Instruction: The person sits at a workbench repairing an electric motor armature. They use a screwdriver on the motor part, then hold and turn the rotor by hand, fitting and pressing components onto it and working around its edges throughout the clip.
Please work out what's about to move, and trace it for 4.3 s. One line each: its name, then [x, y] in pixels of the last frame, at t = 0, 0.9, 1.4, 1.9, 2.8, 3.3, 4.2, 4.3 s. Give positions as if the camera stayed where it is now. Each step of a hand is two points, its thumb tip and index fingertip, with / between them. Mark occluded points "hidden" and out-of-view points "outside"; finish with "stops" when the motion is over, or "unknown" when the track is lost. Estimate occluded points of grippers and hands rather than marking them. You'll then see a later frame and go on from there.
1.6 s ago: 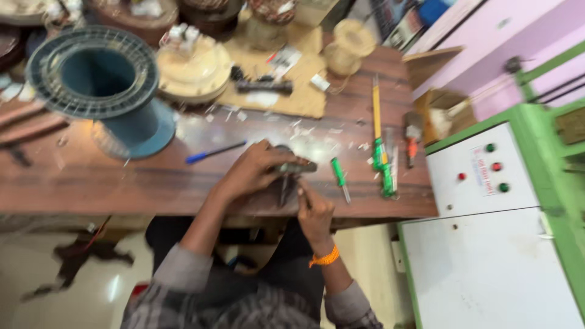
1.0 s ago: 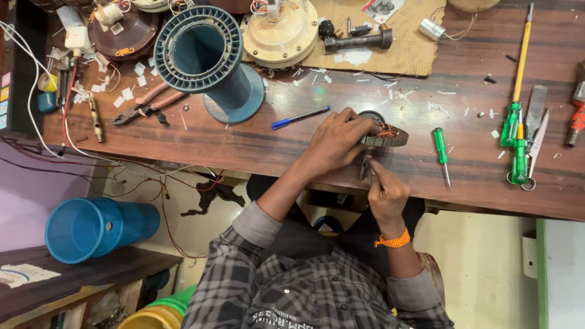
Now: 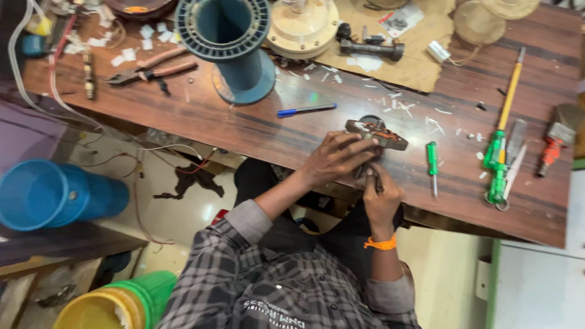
left hand: [361, 173]/[372, 152] [355, 162]/[365, 149] [353, 161]/[364, 150] [369, 159]/[367, 153] [370, 150]/[367, 154] [373, 156]/[389, 115] [363, 179]/[377, 166] [367, 177]/[382, 167]
right hand: [371, 170]/[374, 164] [369, 170]/[372, 160] [369, 171]/[373, 166] [385, 147]/[387, 145] [397, 117]/[400, 115] [416, 144]/[416, 143] [390, 191]/[391, 185] [384, 189]/[385, 184]

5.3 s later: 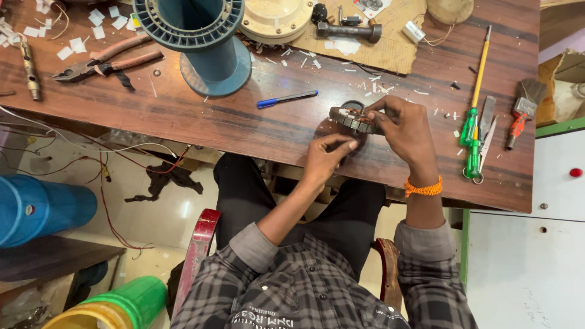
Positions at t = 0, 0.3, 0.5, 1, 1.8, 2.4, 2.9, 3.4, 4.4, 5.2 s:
left hand: [355, 142]/[355, 141] [357, 136]/[356, 135] [356, 141]/[354, 131] [353, 139]/[370, 104] [343, 150]/[353, 141] [354, 139]/[351, 137] [355, 134]/[351, 132] [355, 140]/[370, 107] [350, 156]/[364, 141] [353, 144]/[355, 140]
right hand: [370, 113]/[370, 110] [379, 99]/[383, 97] [391, 105]/[396, 102] [383, 148]/[385, 146] [351, 168]/[350, 161] [363, 114]/[368, 111] [383, 108]/[388, 106] [376, 141]/[381, 137] [359, 157]/[359, 153] [365, 128]/[369, 126]

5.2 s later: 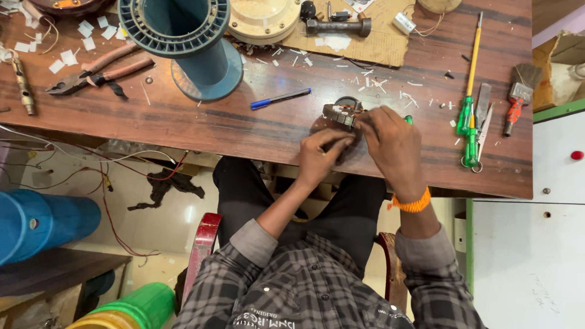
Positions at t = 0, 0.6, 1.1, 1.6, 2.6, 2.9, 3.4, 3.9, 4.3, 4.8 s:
left hand: [349, 140]/[351, 135] [351, 130]/[351, 134] [357, 141]/[363, 109] [354, 138]/[368, 112] [350, 137]/[361, 118] [336, 148]/[357, 139] [342, 143]/[347, 137] [348, 139]/[347, 139] [351, 131]/[348, 132] [360, 138]/[357, 125]
right hand: [359, 123]/[364, 120] [361, 104]/[364, 102] [389, 120]/[390, 119] [373, 138]/[377, 132] [366, 145]/[362, 139] [363, 157]/[358, 146] [362, 176]/[363, 167] [357, 111]/[360, 108] [365, 100]/[366, 96] [393, 101]/[397, 99]

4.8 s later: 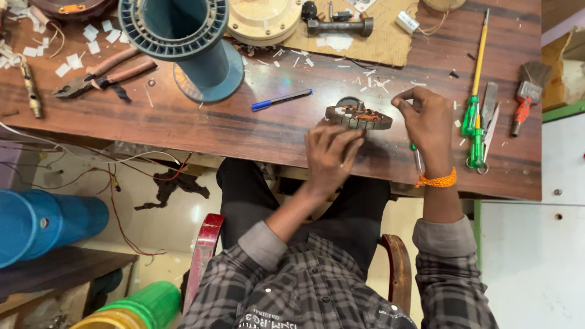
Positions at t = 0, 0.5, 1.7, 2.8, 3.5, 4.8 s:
left hand: [362, 139]/[359, 126] [357, 137]/[369, 98] [358, 140]/[355, 140] [359, 137]/[374, 100] [345, 143]/[366, 125] [359, 129]/[355, 132]
right hand: [396, 102]/[400, 99] [374, 148]/[377, 144] [362, 118]/[367, 114] [398, 117]/[399, 115] [358, 151]/[355, 147] [380, 100]/[384, 95]

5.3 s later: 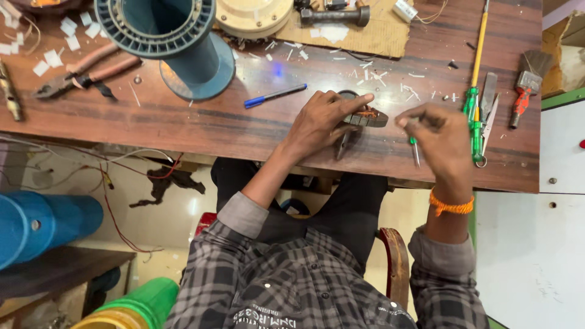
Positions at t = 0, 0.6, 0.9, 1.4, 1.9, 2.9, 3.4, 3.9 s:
left hand: [356, 132]/[368, 95] [344, 140]/[365, 131] [346, 151]/[353, 134] [352, 139]/[349, 134] [353, 132]/[352, 133] [359, 131]/[372, 89] [348, 135]/[370, 124] [345, 141]/[351, 129]
right hand: [400, 122]/[399, 119] [363, 146]/[362, 145] [358, 153]/[358, 151] [364, 129]/[368, 126] [370, 102]/[370, 98] [395, 122]/[395, 119] [367, 140]/[367, 137] [360, 158]/[362, 153]

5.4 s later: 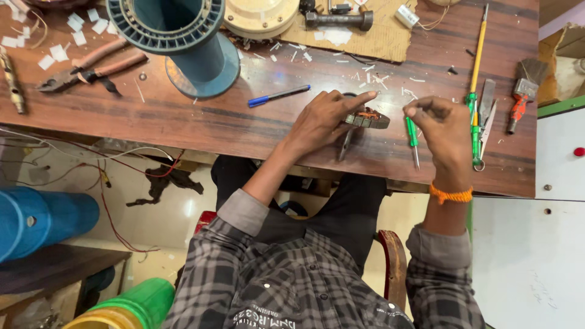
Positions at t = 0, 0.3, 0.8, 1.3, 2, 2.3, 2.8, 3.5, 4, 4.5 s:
left hand: [355, 129]/[372, 91] [347, 129]/[366, 99] [342, 143]/[359, 134] [346, 136]/[344, 131] [356, 128]/[350, 126] [357, 123]/[354, 124] [358, 130]/[372, 89] [344, 142]/[358, 130] [349, 135]/[344, 132] [351, 124]/[348, 124]
right hand: [406, 112]/[405, 110] [377, 148]/[378, 144] [358, 149]/[355, 143] [374, 153]/[377, 148] [371, 96]/[374, 90] [379, 91]/[382, 87] [400, 119]/[400, 114] [352, 149]/[352, 146] [379, 153]/[380, 148] [371, 94]/[375, 90]

